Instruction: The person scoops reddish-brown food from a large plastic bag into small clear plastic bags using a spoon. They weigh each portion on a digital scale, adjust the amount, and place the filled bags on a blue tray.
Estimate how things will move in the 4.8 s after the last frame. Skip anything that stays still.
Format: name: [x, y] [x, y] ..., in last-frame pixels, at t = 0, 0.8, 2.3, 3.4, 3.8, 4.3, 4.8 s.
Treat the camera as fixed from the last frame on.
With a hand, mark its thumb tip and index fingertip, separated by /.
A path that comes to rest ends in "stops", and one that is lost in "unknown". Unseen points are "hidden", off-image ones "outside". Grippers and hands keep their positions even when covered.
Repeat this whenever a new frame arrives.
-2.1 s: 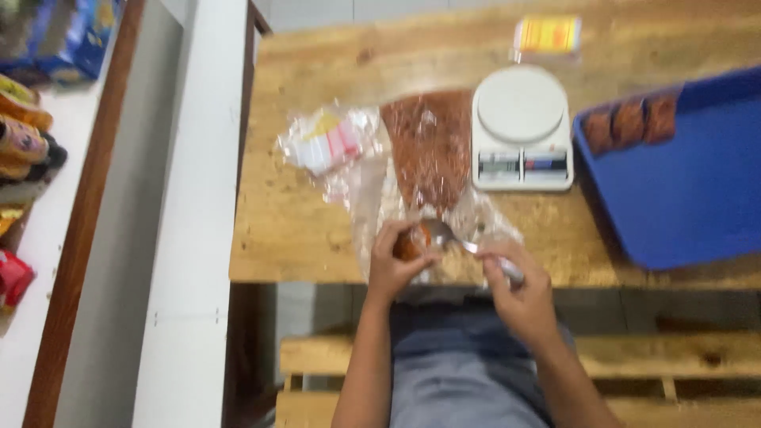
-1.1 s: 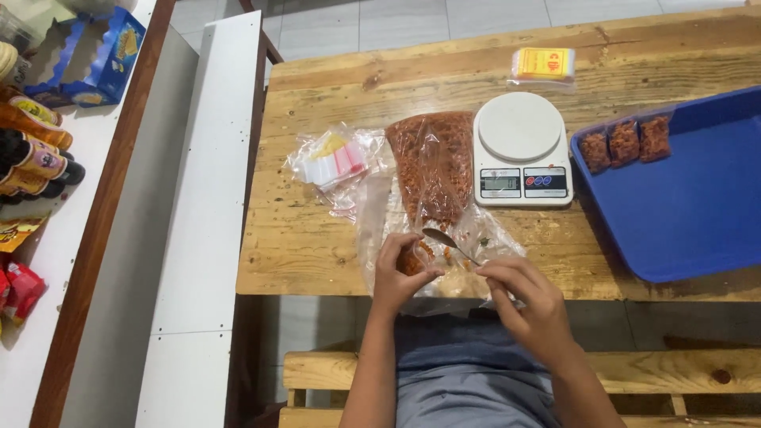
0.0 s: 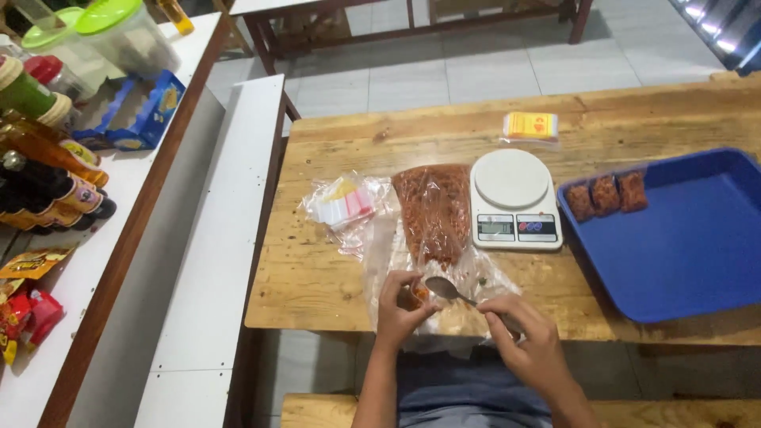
metal spoon: [473, 304] [503, 301] [515, 303] [475, 306] [477, 310] [488, 294] [486, 288]
right hand: [488, 315]/[480, 313] [520, 310]/[511, 310] [534, 305]/[525, 307] [487, 308]/[480, 304] [493, 305]/[484, 302] [507, 292]/[498, 289] [500, 294]/[488, 291]

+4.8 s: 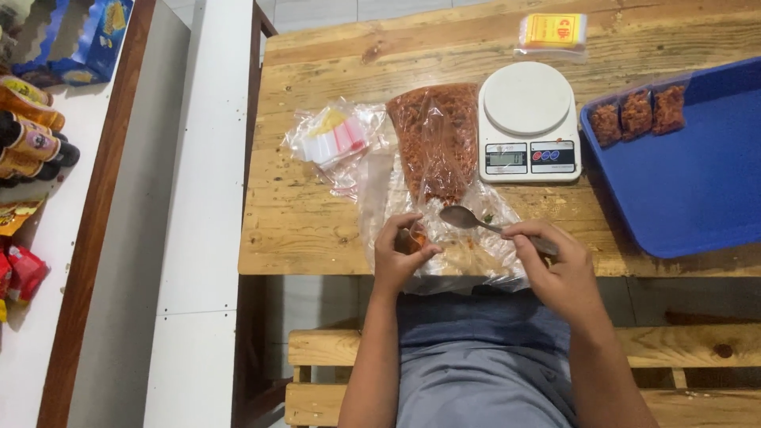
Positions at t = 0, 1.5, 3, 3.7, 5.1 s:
metal spoon: [498, 231] [478, 234] [478, 238] [469, 230] [464, 246]
right hand: [514, 237]/[501, 234] [492, 239]/[481, 238] [496, 243]/[483, 244] [482, 238]/[468, 231] [481, 261]/[463, 255]

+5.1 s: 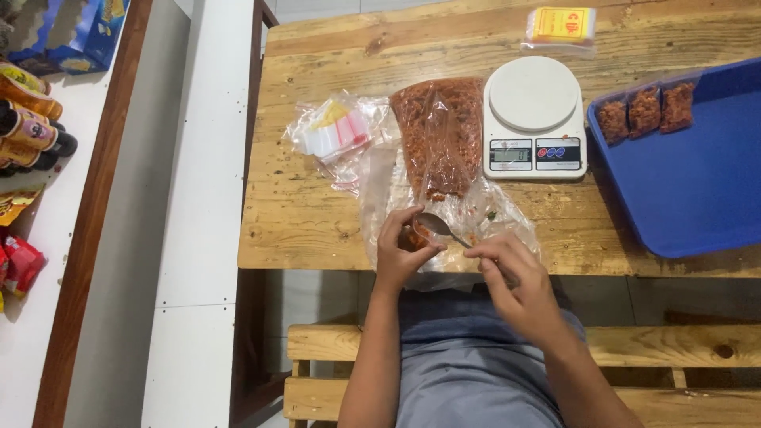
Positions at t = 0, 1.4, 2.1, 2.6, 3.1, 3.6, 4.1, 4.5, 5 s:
metal spoon: [466, 245] [483, 239] [476, 237] [471, 227] [479, 227] stops
small clear bag of reddish-brown food: [415, 235] [415, 232] [414, 234] [421, 227] [483, 232] [539, 122] [550, 105] stops
left hand: [452, 247]/[424, 207] [450, 247]/[423, 207] [451, 248]/[422, 207] [454, 241]/[427, 198] [497, 246]/[489, 181] [525, 146]/[531, 109] [549, 143]/[552, 113] [448, 191]/[446, 191] [446, 196]/[444, 194]
right hand: [483, 259]/[465, 253] [505, 245]/[486, 246] [499, 246]/[480, 247] [485, 243]/[489, 216] [495, 238]/[492, 215] [563, 127]/[567, 121] [565, 148]/[566, 129] [544, 205]/[543, 196] [539, 201]/[543, 189]

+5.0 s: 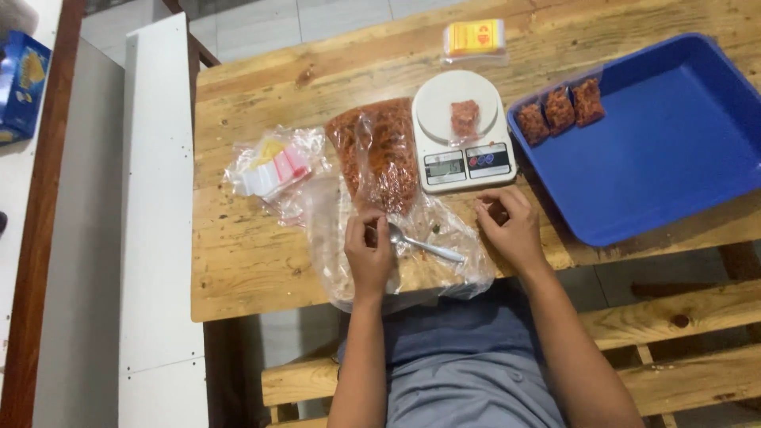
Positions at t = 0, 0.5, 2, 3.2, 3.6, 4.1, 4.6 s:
small clear bag of reddish-brown food: [465, 119] [467, 129] [490, 205] [444, 216] [448, 215] [450, 212] [466, 196]
left hand: [385, 217]/[384, 216] [385, 221]/[386, 219] [502, 231]/[481, 207] [448, 203]/[447, 201] [451, 205]/[446, 190] [448, 202]/[446, 199] [472, 212]/[463, 189]
right hand: [477, 207]/[478, 195] [471, 150]/[467, 144] [489, 210]/[492, 184] [446, 211]/[450, 197] [449, 206]/[451, 194] [452, 203]/[456, 201] [461, 207]/[470, 177]

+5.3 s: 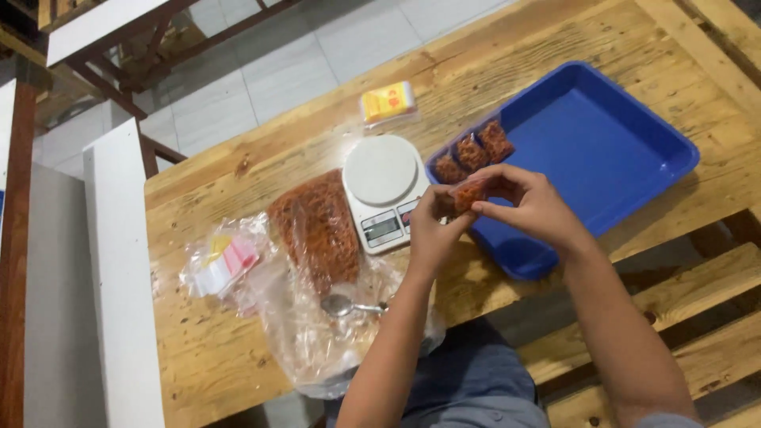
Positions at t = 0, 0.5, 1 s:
small clear bag of reddish-brown food: [468, 194] [516, 143] [527, 123]
left hand: [480, 212]/[460, 193] [529, 154]/[515, 138] [535, 151]/[520, 125]
right hand: [470, 208]/[469, 180] [528, 153]/[523, 127] [533, 125]/[527, 106]

